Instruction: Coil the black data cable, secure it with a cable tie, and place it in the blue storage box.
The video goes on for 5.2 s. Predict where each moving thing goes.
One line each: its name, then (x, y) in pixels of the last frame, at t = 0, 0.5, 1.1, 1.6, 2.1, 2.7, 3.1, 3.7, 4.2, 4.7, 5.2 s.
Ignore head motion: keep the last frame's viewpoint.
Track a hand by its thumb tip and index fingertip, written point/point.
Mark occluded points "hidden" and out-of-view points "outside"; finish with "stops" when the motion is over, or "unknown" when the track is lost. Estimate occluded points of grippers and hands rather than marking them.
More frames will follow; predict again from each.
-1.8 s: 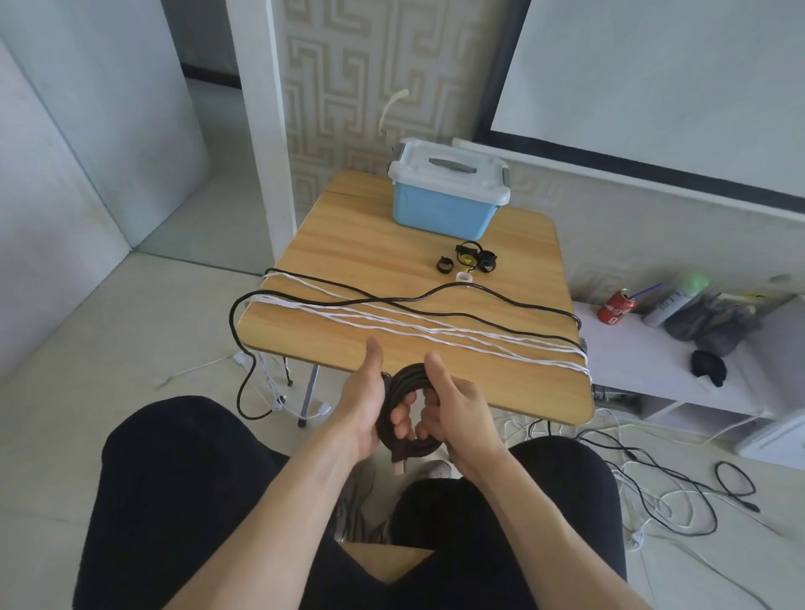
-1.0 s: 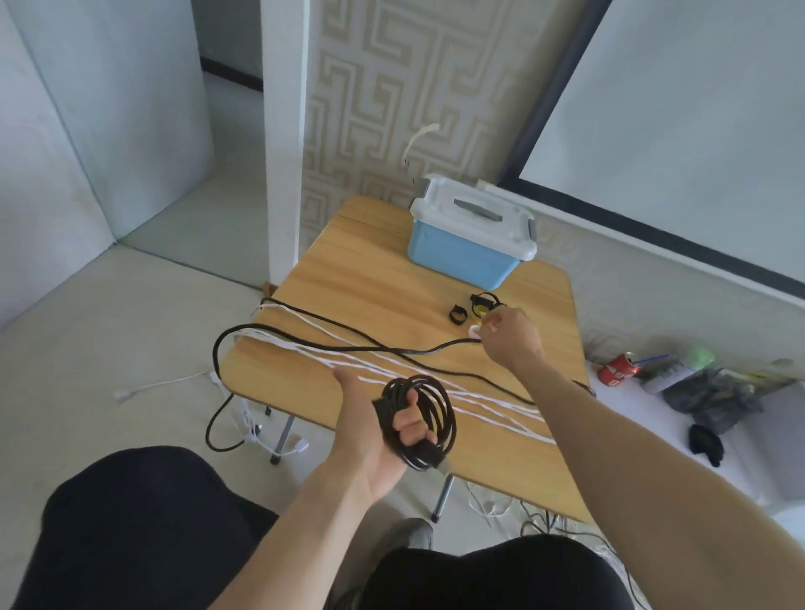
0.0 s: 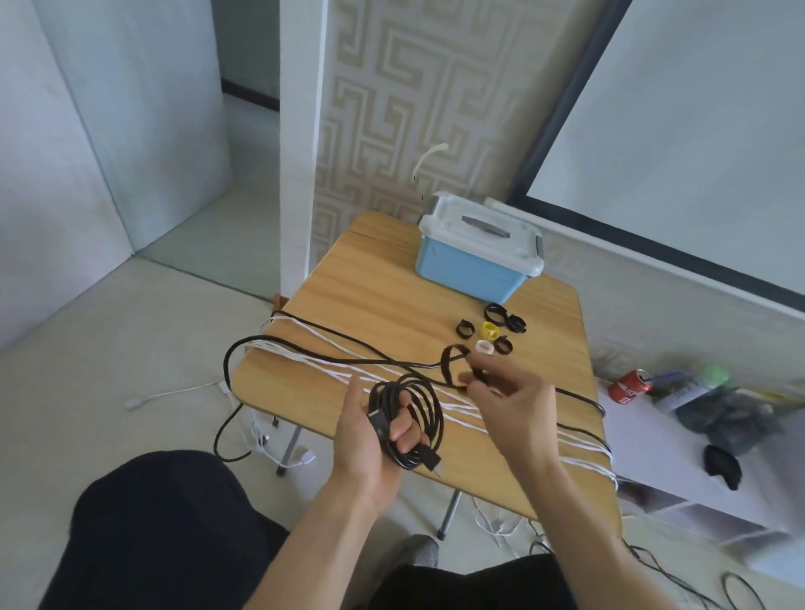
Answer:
black USB data cable: (406, 421) (410, 506) (408, 507) (423, 537) (441, 557) (438, 541) (437, 532) (417, 524) (427, 522) (441, 523) (448, 536)
black cable tie: (457, 363) (437, 533) (477, 563) (516, 563) (536, 589) (494, 584) (476, 604) (469, 588) (467, 580) (470, 566) hidden
left hand: (353, 376)/(412, 403) (333, 458)/(424, 500) (431, 467)/(427, 505) (370, 451)/(432, 531) (461, 531)/(467, 547) (488, 565)/(445, 580) (461, 555)/(446, 567) (446, 562)/(433, 564) (455, 553)/(442, 549) (459, 559)/(463, 539) (490, 556)/(478, 538)
right hand: (471, 382)/(466, 355) (424, 515)/(465, 551) (442, 529)/(454, 605) (447, 530)/(443, 574) (465, 514)/(451, 551) (481, 598)/(470, 602) (455, 586)/(431, 595) (473, 569)/(478, 576) (458, 574)/(449, 560) (457, 545)/(458, 548) (461, 602)/(435, 572)

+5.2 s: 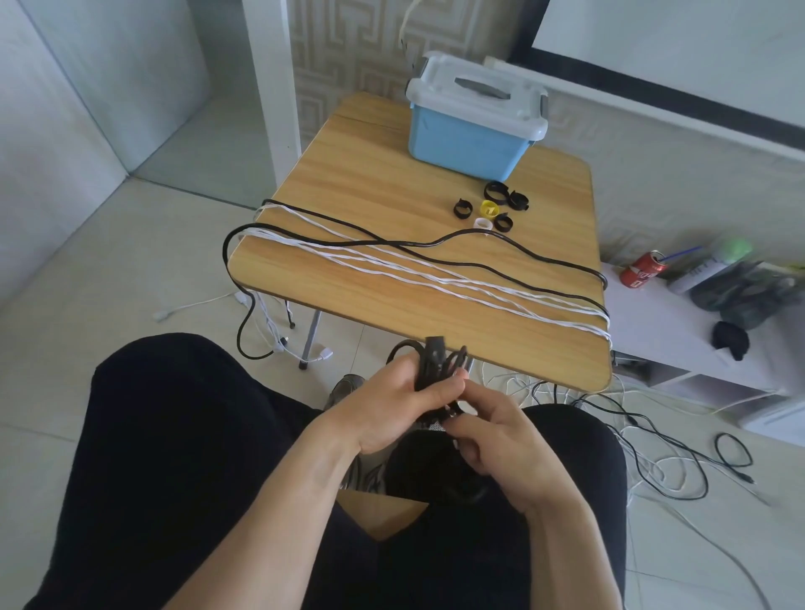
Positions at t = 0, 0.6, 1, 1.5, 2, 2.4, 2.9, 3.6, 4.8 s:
black USB data cable: (435, 371) (462, 394) (487, 392) (480, 423) (473, 406) (467, 398) (452, 422) (472, 476) (447, 451)
black cable tie: hidden hidden hidden hidden hidden hidden hidden (473, 404) (440, 377)
left hand: (470, 379)/(465, 375) (445, 362)/(481, 380) (465, 410)/(474, 403) (480, 406)/(487, 394) (475, 411)/(465, 391) (468, 406)/(459, 380) (460, 420)/(458, 397) (475, 433)/(460, 425) (451, 394)/(439, 404)
right hand: (449, 422)/(424, 399) (431, 397)/(437, 405) (461, 368)/(451, 391) (504, 366)/(460, 392) (469, 383)/(452, 396) (482, 379)/(456, 410) (469, 398)/(462, 439) (469, 366)/(458, 382) (437, 427)/(442, 403)

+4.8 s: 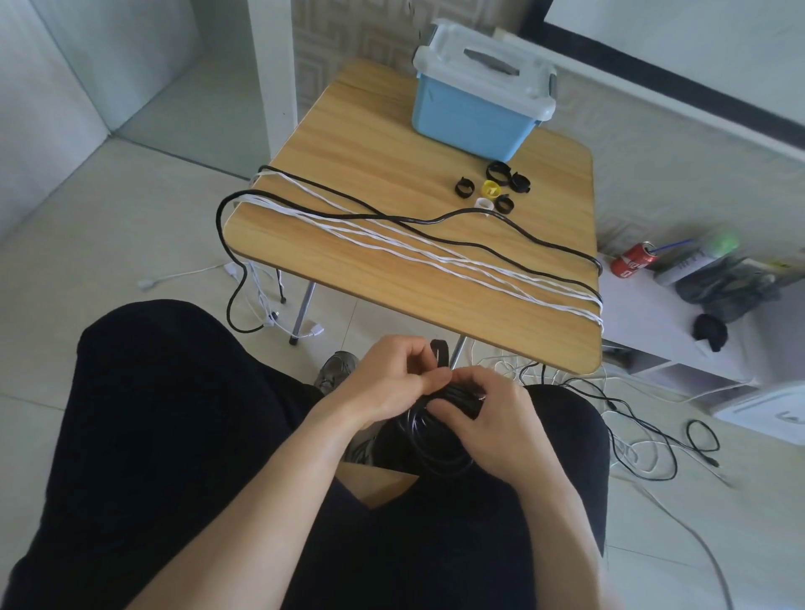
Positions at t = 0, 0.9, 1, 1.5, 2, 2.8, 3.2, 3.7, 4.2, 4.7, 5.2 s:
black USB data cable: (443, 425) (447, 415) (449, 414) (455, 408) (449, 420) (423, 403) (420, 396) (433, 398) (429, 409) (444, 414) (455, 447)
black cable tie: (439, 353) (438, 363) (441, 360) hidden hidden hidden hidden hidden hidden (444, 384) (460, 399)
left hand: (449, 370)/(436, 379) (446, 363)/(437, 379) (447, 361)/(441, 370) (459, 363)/(448, 373) (449, 372)/(421, 408) (421, 364)/(422, 390) (421, 356)/(423, 379) (433, 368)/(434, 367) (436, 369)/(440, 371) (435, 393)/(445, 370) (466, 413)/(460, 406)
right hand: (434, 402)/(440, 378) (435, 405)/(450, 384) (440, 404)/(469, 395) (449, 404)/(480, 399) (440, 399)/(471, 387) (439, 397)/(441, 396) (425, 385)/(427, 386) (431, 393)/(430, 418) (441, 388)/(432, 396) (456, 386)/(443, 401) (463, 389)/(454, 409)

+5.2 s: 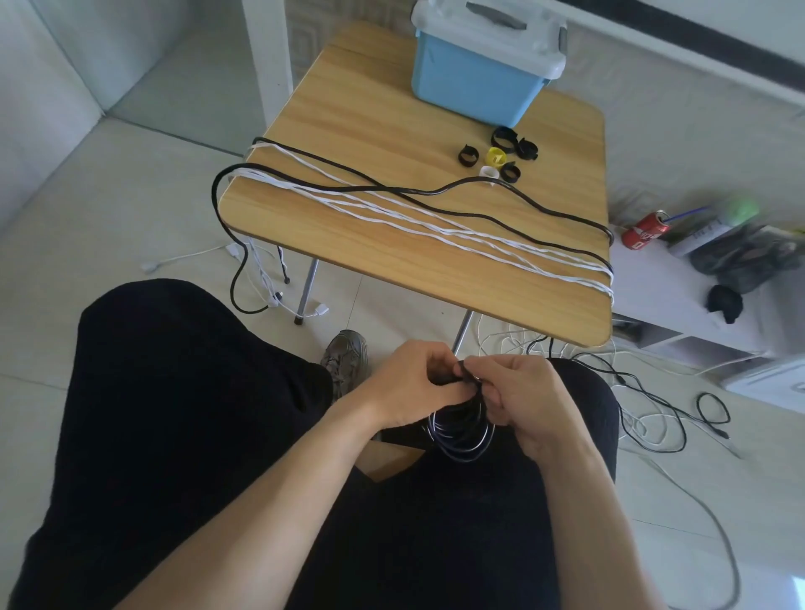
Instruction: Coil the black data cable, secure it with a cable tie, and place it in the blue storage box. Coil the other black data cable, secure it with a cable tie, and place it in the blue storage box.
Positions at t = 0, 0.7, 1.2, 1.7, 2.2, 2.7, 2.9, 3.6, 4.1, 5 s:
black USB data cable: (460, 421) (458, 398) (453, 376) (451, 375) (449, 377) (450, 400) (450, 400) (435, 342) (474, 268) (599, 85)
black cable tie: (464, 374) (447, 337) hidden hidden hidden hidden hidden hidden hidden hidden
left hand: (471, 388)/(465, 381) (457, 350)/(462, 360) (454, 325)/(461, 345) (449, 318)/(450, 345) (453, 308)/(453, 368) (460, 343)/(462, 391) (452, 353)/(473, 376) (438, 319)/(445, 343) (476, 270)/(472, 296) outside/(477, 0)
right hand: (468, 363)/(459, 383) (459, 376)/(466, 366) (453, 360)/(458, 344) (452, 352)/(458, 345) (454, 349)/(452, 349) (443, 335)/(446, 365) (435, 344)/(435, 359) (446, 334)/(442, 347) (470, 291)/(450, 279) (590, 84)/(589, 85)

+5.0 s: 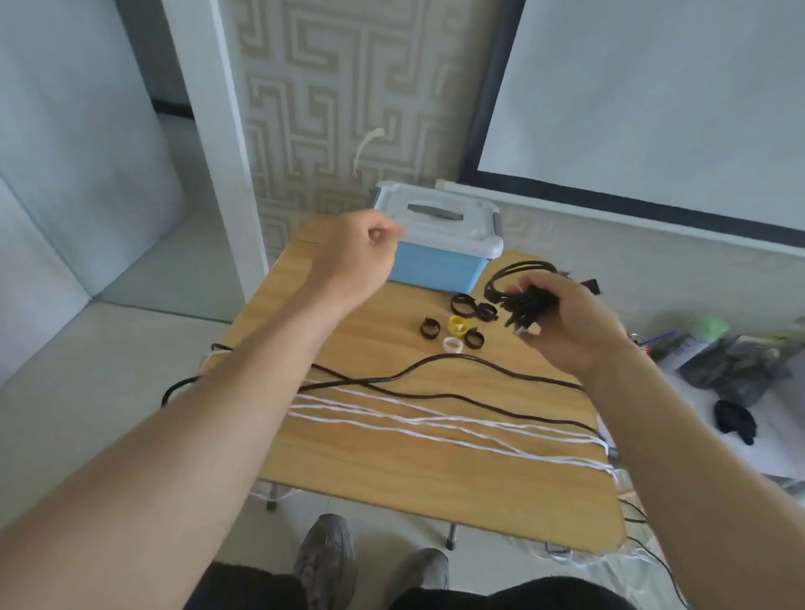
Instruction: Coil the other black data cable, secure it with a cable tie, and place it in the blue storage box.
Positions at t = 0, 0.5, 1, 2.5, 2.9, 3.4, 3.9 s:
black USB data cable: (528, 294) (540, 215) (509, 211) (497, 191) (399, 162) (364, 219) (364, 219)
white box lid with gray handle: (438, 218) (437, 213) (431, 218) (373, 135) (268, 84) (380, 137) (571, 236)
left hand: (389, 229)/(405, 227) (385, 185)/(359, 190) (352, 200)/(355, 216) (299, 153)/(313, 169) (275, 182)/(279, 175) (308, 161)/(318, 186) (417, 246)/(421, 255)
right hand: (523, 279)/(521, 283) (483, 202)/(508, 224) (494, 207)/(499, 233) (481, 214)/(484, 215) (415, 205)/(404, 192) (451, 117)/(433, 151) (580, 256)/(576, 263)

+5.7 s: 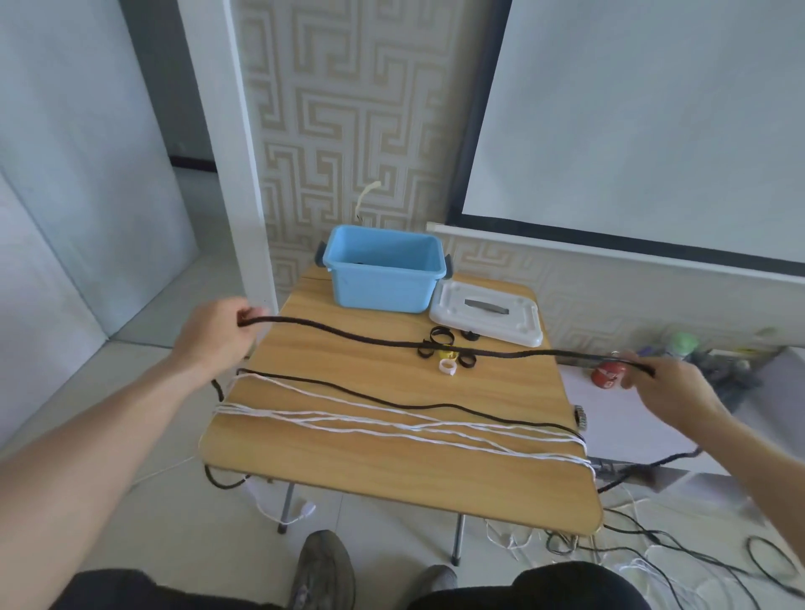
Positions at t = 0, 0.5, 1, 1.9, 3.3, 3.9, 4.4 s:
thick black data cable: (447, 348) (527, 333) (463, 373) (418, 325) (484, 426) (428, 431) (423, 444)
left hand: (265, 312)/(250, 334) (299, 320)/(273, 327) (275, 322)/(263, 326) (243, 340)/(223, 358) (396, 409)/(407, 427) (267, 445)/(240, 443) (218, 424)/(220, 430)

